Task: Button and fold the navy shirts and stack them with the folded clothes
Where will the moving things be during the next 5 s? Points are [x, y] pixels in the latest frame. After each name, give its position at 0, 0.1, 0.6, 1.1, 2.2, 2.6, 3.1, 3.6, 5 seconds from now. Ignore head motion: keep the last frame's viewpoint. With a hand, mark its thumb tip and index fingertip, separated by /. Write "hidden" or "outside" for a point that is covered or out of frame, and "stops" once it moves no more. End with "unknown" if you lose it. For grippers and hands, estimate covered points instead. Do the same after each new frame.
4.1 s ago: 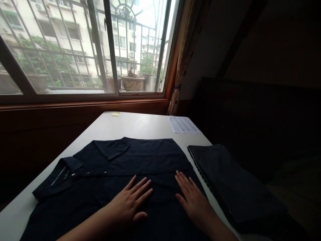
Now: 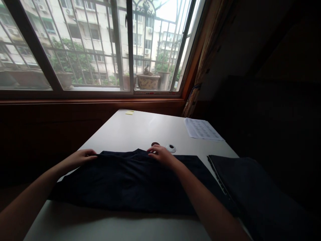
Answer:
navy button-up shirt: [143, 183] [142, 184] [139, 185] [140, 183] [143, 179] [146, 178] [145, 175] [146, 174] [140, 176]
left hand: [99, 157]/[98, 159] [100, 157]/[98, 159] [96, 154]/[95, 157] [105, 149]/[103, 149] [134, 150]/[135, 149] [141, 152]/[140, 151] [142, 149]/[142, 150] [144, 149]/[146, 147] [159, 195]/[164, 178]
right hand: [151, 155]/[148, 152] [139, 158]/[136, 153] [135, 155]/[134, 155] [136, 151]/[135, 151] [191, 163]/[193, 162] [194, 157]/[197, 161] [195, 154]/[195, 156] [195, 155]/[193, 150] [185, 192]/[184, 175]

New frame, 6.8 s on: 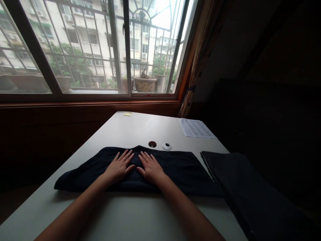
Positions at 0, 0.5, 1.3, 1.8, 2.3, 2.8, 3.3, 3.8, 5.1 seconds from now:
left hand: [135, 166]/[135, 154] [128, 164]/[128, 153] [150, 208]/[160, 188] [142, 209]/[151, 187] [90, 178]/[92, 163] [82, 181]/[87, 168] [93, 172]/[95, 161] [144, 183]/[148, 170] [143, 185]/[148, 171]
right hand: [138, 168]/[139, 155] [174, 165]/[174, 155] [173, 188]/[170, 173] [195, 189]/[194, 174] [177, 170]/[178, 159] [176, 161]/[178, 152] [185, 157]/[187, 150] [158, 177]/[159, 163] [198, 188]/[196, 177]

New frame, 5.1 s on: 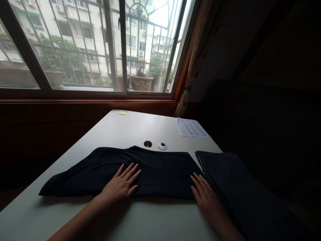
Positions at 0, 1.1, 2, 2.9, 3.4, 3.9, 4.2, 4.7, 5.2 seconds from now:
navy button-up shirt: [131, 173] [131, 173] [131, 173] [131, 173] [125, 171] [114, 171] [112, 172] stops
left hand: [137, 187]/[142, 171] [137, 187]/[142, 171] [137, 187]/[142, 172] [138, 198]/[148, 189] [137, 197]/[146, 193] [123, 163]/[132, 164] [129, 171]/[127, 161] [133, 174]/[132, 161] [133, 167]/[130, 158]
right hand: [192, 188]/[190, 177] [158, 178]/[157, 165] [187, 172]/[186, 164] [209, 195]/[210, 187] [208, 186]/[211, 179] [140, 183]/[140, 165] [124, 226]/[118, 214] [162, 188]/[171, 181] [163, 187]/[162, 169]

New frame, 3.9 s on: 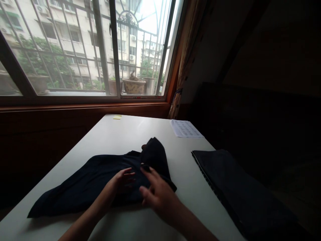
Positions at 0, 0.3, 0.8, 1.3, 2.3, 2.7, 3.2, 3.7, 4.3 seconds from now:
navy button-up shirt: [115, 180] [111, 181] [113, 181] [111, 181] [102, 183] [111, 185] [150, 189] [154, 189] [153, 186]
left hand: [123, 171]/[132, 170] [130, 178]/[127, 167] [134, 181]/[132, 166] [134, 173]/[129, 164] [75, 173]/[73, 162] [92, 177]/[88, 165] [125, 173]/[126, 170] [137, 171]/[134, 167] [131, 155]/[131, 149]
right hand: [144, 190]/[142, 171] [130, 238]/[123, 226] [165, 192]/[172, 184] [165, 190]/[162, 172] [140, 194]/[131, 177] [158, 185]/[146, 175] [196, 185]/[181, 176] [158, 220]/[150, 214] [151, 213]/[143, 206]

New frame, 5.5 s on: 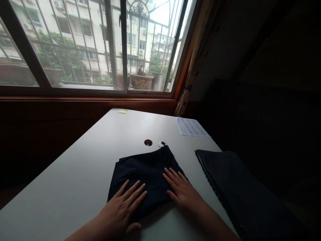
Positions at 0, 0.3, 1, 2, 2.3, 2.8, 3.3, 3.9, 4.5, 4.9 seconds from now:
left hand: [141, 229]/[149, 194] [145, 231]/[149, 196] [156, 215]/[161, 188] [138, 169]/[136, 156] [135, 176]/[132, 163] [146, 198]/[147, 179] [138, 208]/[139, 186] [138, 208]/[139, 187] [127, 212]/[135, 194] [106, 203]/[124, 193]
right hand: [168, 192]/[163, 175] [172, 186]/[168, 171] [157, 154]/[156, 145] [173, 176]/[174, 163] [178, 177]/[178, 164] [163, 187]/[159, 170] [168, 169]/[165, 156] [159, 149]/[158, 142] [180, 153]/[175, 150] [183, 186]/[179, 174]

